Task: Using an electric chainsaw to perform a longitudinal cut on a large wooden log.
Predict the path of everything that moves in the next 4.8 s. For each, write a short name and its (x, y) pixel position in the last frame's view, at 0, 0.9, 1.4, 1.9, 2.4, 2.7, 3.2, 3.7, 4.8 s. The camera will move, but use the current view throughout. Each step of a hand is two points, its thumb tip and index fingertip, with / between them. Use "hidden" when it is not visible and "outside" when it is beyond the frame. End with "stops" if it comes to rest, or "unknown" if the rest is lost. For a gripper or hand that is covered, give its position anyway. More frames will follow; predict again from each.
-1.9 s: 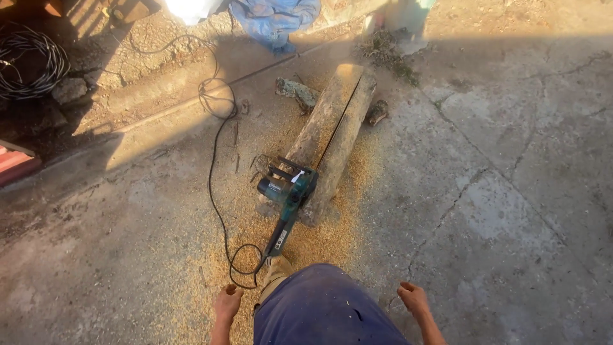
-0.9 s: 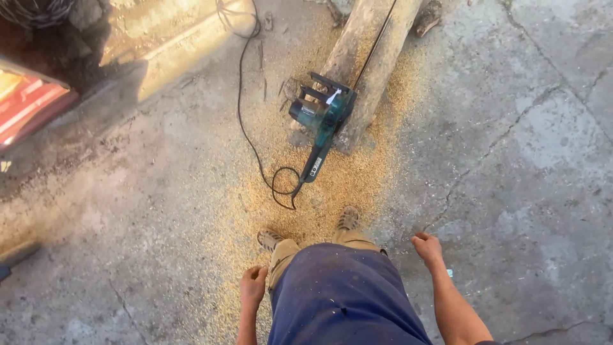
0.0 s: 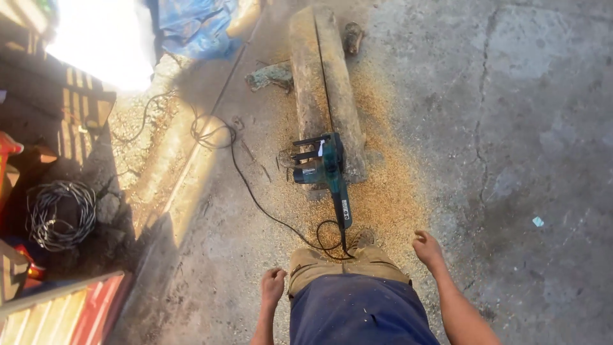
green electric chainsaw: (331, 163) (335, 157) (331, 163) (327, 174) (328, 178) (333, 174) (335, 172) (341, 224) (331, 194)
left hand: (284, 272)/(284, 279) (317, 169)/(315, 157) (314, 179)/(312, 166) (314, 178)/(308, 176) (315, 177)/(312, 177) (319, 172)/(316, 173) (317, 171)/(313, 169) (321, 224)/(313, 220) (316, 187)/(312, 188)
right hand: (415, 243)/(414, 232) (329, 189)/(345, 184) (326, 203)/(337, 202) (321, 221)/(328, 221) (318, 223)/(325, 229) (324, 215)/(330, 224) (326, 210)/(331, 217) (331, 268)/(335, 275) (321, 239)/(325, 246)

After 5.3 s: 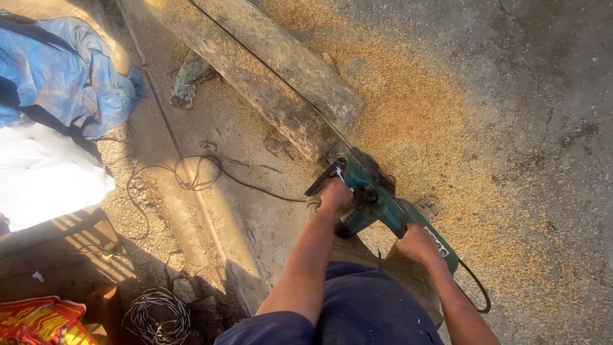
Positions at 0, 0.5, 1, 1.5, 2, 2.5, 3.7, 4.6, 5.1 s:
green electric chainsaw: (369, 188) (341, 163) (338, 159) (377, 191) (403, 215) (364, 186) (355, 178) (306, 129) (308, 133)
left hand: (351, 193)/(342, 191) (322, 175)/(311, 169) (315, 162)/(314, 163) (357, 200)/(343, 192) (379, 217)/(374, 216) (344, 201)/(334, 191) (328, 175)/(325, 175) (288, 135)/(285, 136) (286, 138)/(285, 136)
right hand: (396, 245)/(403, 243) (366, 215)/(375, 215) (362, 214)/(371, 214) (404, 241)/(408, 237) (435, 271)/(438, 265) (390, 237)/(397, 232) (384, 240)/(388, 230) (325, 181)/(333, 174) (331, 187)/(335, 183)

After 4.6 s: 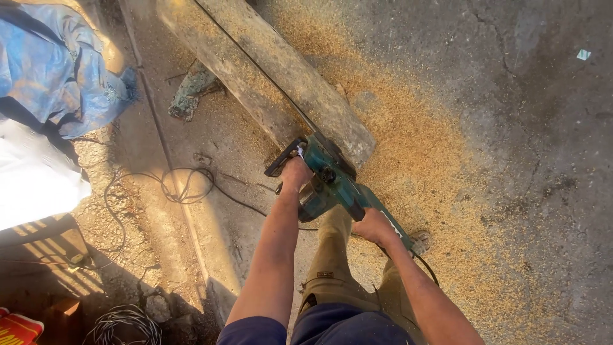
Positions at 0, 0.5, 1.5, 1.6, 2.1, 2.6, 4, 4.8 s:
green electric chainsaw: (329, 171) (330, 174) (353, 204) (339, 187) (305, 148) (320, 168) (347, 198) (357, 208)
left hand: (307, 172)/(302, 170) (305, 174)/(301, 171) (330, 203)/(324, 201) (315, 187)/(311, 186) (281, 150)/(277, 149) (297, 169)/(289, 167) (323, 195)/(317, 195) (333, 206)/(327, 206)
right hand: (352, 231)/(355, 221) (355, 235)/(355, 229) (380, 269)/(381, 260) (365, 251)/(366, 244) (328, 202)/(332, 196) (345, 223)/(349, 214) (376, 261)/(376, 253) (384, 273)/(384, 264)

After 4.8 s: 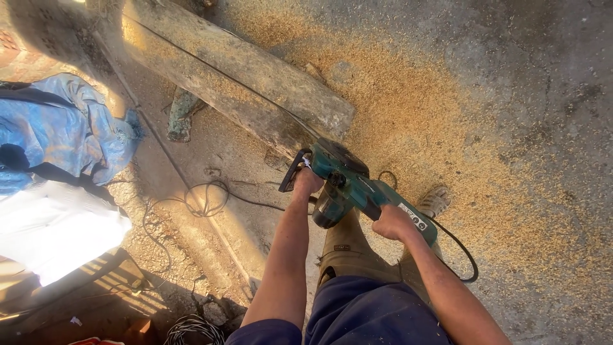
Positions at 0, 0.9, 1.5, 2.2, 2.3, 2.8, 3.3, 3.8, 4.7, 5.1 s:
green electric chainsaw: (340, 175) (359, 186) (374, 196) (392, 207) (395, 209) (411, 214) (390, 206) (338, 172) (364, 192) (377, 202)
left hand: (318, 179)/(315, 181) (335, 189)/(333, 191) (354, 205)/(347, 202) (364, 210)/(360, 210) (368, 211)/(365, 211) (385, 220)/(377, 218) (366, 211)/(358, 210) (317, 180)/(311, 179) (341, 198)/(333, 196) (353, 205)/(346, 205)
right hand: (375, 231)/(378, 223) (398, 242)/(400, 233) (417, 252)/(416, 243) (445, 263)/(439, 253) (447, 265)/(442, 254) (463, 271)/(458, 258) (435, 261)/(435, 246) (375, 227)/(378, 218) (403, 251)/(404, 241) (421, 266)/(421, 255)

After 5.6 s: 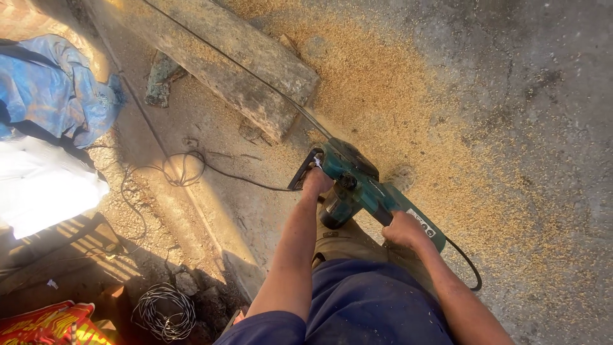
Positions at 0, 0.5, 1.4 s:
green electric chainsaw: (351, 177) (344, 170) (317, 145)
left hand: (328, 178)/(325, 180) (323, 177)/(311, 165) (301, 151)/(298, 147)
right hand: (382, 235)/(386, 225) (373, 229)/(382, 218) (348, 194)/(348, 189)

